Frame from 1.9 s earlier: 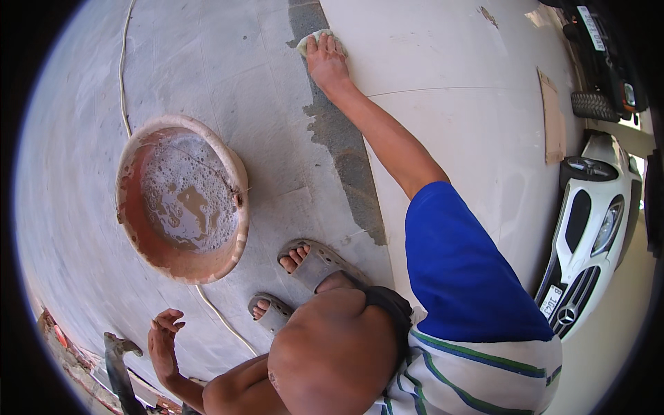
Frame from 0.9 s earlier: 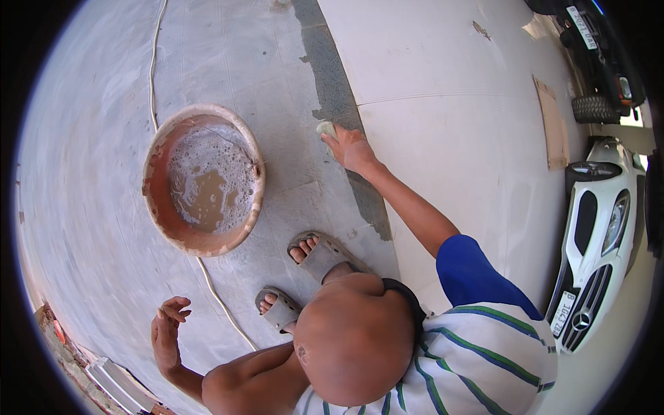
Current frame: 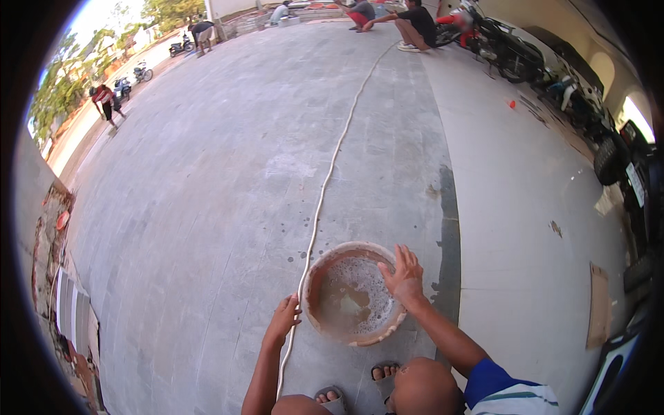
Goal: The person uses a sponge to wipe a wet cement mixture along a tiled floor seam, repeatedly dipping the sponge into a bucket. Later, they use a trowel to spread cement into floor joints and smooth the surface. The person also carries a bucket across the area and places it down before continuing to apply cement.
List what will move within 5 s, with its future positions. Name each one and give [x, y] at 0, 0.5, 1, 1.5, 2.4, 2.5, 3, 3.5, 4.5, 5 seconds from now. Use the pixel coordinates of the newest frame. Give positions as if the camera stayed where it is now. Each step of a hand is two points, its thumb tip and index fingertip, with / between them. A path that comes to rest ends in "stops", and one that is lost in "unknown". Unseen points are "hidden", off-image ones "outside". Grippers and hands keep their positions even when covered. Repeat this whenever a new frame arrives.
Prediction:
pinkish bucket of soapy water: [356, 294] [354, 317] outside hidden [44, 141] [48, 139] [63, 118] [71, 116] [72, 122] [73, 124]
left hand: [291, 297]/[294, 300] [300, 319]/[302, 333] outside unknown
right hand: [376, 269]/[392, 253] [389, 281]/[408, 285] [324, 391]/[379, 376] [45, 293]/[94, 304] [83, 93]/[90, 102] [84, 90]/[89, 98] [85, 87]/[89, 94] [85, 96]/[88, 101] [81, 111]/[82, 113] [81, 113]/[82, 116]

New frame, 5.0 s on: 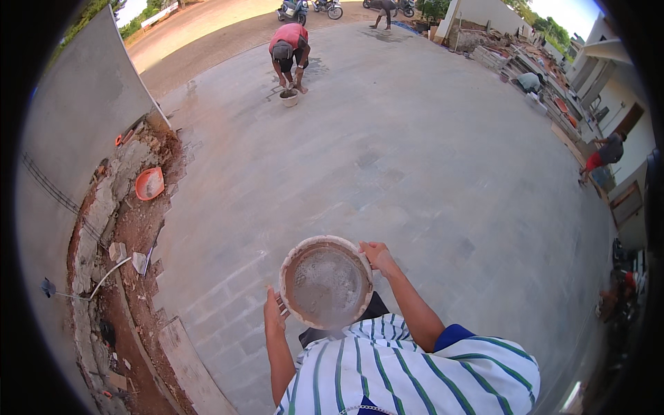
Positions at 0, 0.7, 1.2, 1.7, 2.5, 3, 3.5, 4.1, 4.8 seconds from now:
pinkish bucket of soapy water: [326, 282] [271, 147] [261, 104] [278, 74] [319, 57] [327, 53] [315, 52] [315, 82] [318, 89]
left hand: [269, 289]/[284, 293] [237, 155]/[247, 167] [234, 111]/[241, 122] [256, 78]/[260, 88] [302, 58]/[305, 64] [314, 54]/[316, 60] [304, 54]/[305, 59] [307, 84]/[308, 88] [309, 90]/[310, 95]
right hand: [361, 243]/[360, 254] [303, 129]/[304, 137] [286, 95]/[286, 101] [301, 71]/[300, 77] [338, 57]/[337, 62] [343, 53]/[344, 56] [330, 50]/[330, 53] [329, 80]/[329, 82] [330, 88]/[331, 91]

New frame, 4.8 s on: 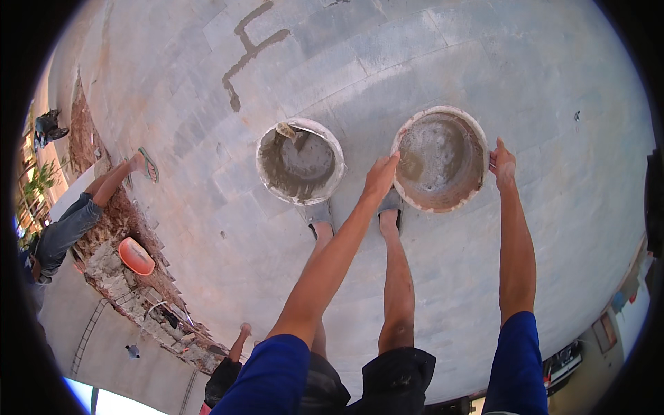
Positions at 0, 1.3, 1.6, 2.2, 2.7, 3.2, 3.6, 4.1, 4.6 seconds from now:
pinkish bucket of soapy water: [439, 159] [453, 157] stops
small flat trowel: [292, 134] [294, 138] [318, 144] [316, 146] [298, 164] [341, 159] [320, 160] [277, 156] [286, 135]
left hand: [393, 156]/[393, 162] [242, 153]/[259, 152] [246, 154]/[262, 151] [250, 158]/[264, 155] stops
right hand: [498, 140]/[489, 151] [289, 135]/[291, 129] [316, 152]/[322, 148] [319, 157]/[321, 148] [302, 180]/[306, 170] [337, 163]/[347, 161] [315, 169]/[329, 161] [286, 176]/[284, 161] [286, 158]/[292, 143]

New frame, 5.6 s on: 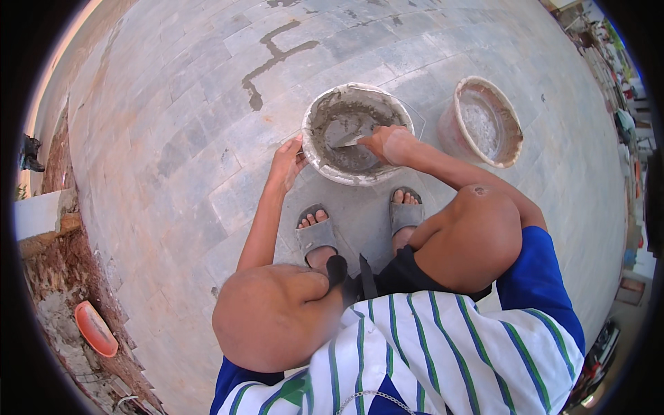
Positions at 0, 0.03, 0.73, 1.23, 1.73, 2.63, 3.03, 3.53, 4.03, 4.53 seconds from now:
small flat trowel: [354, 141] [351, 139] [360, 115] [332, 131] [354, 106] [329, 130] [349, 150] [335, 144] [360, 150] [378, 141]
right hand: [372, 148]/[364, 144] [371, 146]/[363, 140] [369, 117]/[362, 116] [341, 139]/[332, 134] [365, 117]/[355, 112] [346, 140]/[333, 135] [365, 141]/[353, 143] [356, 144]/[342, 144] [372, 144]/[363, 148] [398, 153]/[390, 149]

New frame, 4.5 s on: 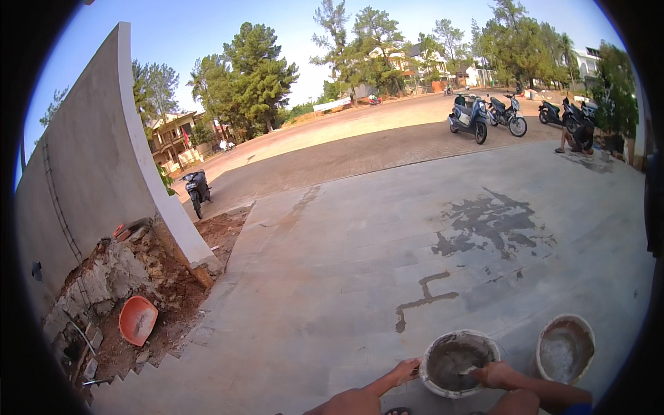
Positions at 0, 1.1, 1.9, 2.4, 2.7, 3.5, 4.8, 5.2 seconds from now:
white bucket of cement: [460, 364] [460, 364] [461, 368] [438, 362] [405, 353] [351, 338] [360, 344] [360, 344]
small flat trowel: [471, 371] [478, 371] [481, 379] [460, 332] [435, 332] [456, 333] [480, 345] [501, 342]
left hand: [419, 360]/[425, 362] [427, 357]/[432, 362] [425, 363]/[430, 367] [403, 352]/[408, 357] [369, 349]/[375, 354] [300, 355]/[306, 359] [307, 290]/[301, 289] [406, 303]/[408, 300]
right hand: [482, 381]/[478, 378] [487, 382]/[487, 378] [488, 379]/[487, 379] [475, 332]/[468, 333] [450, 331]/[443, 333] [467, 338]/[463, 335] [483, 358]/[484, 350] [502, 357]/[501, 347]

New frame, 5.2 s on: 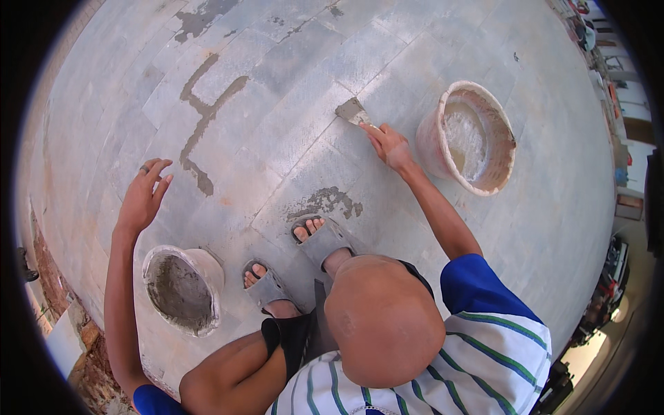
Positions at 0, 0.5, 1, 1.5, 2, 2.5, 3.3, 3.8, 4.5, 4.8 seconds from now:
small flat trowel: [358, 117] [358, 115] [361, 106] [359, 113] [358, 114] [347, 129] [334, 139] [330, 143] [321, 153] [322, 173]
left hand: [165, 177]/[165, 163] [155, 226]/[154, 213] [151, 234]/[150, 222] [146, 237]/[145, 225] [147, 242]/[146, 230] [145, 241]/[143, 230] [147, 230]/[146, 218] unknown
right hand: [372, 139]/[363, 126] [373, 135]/[364, 125] [376, 122]/[367, 113] [368, 127]/[362, 119] [368, 130]/[361, 121] [362, 150]/[354, 139] [352, 167]/[340, 150] [349, 168]/[335, 152] [342, 183]/[328, 164] [337, 198]/[324, 180]

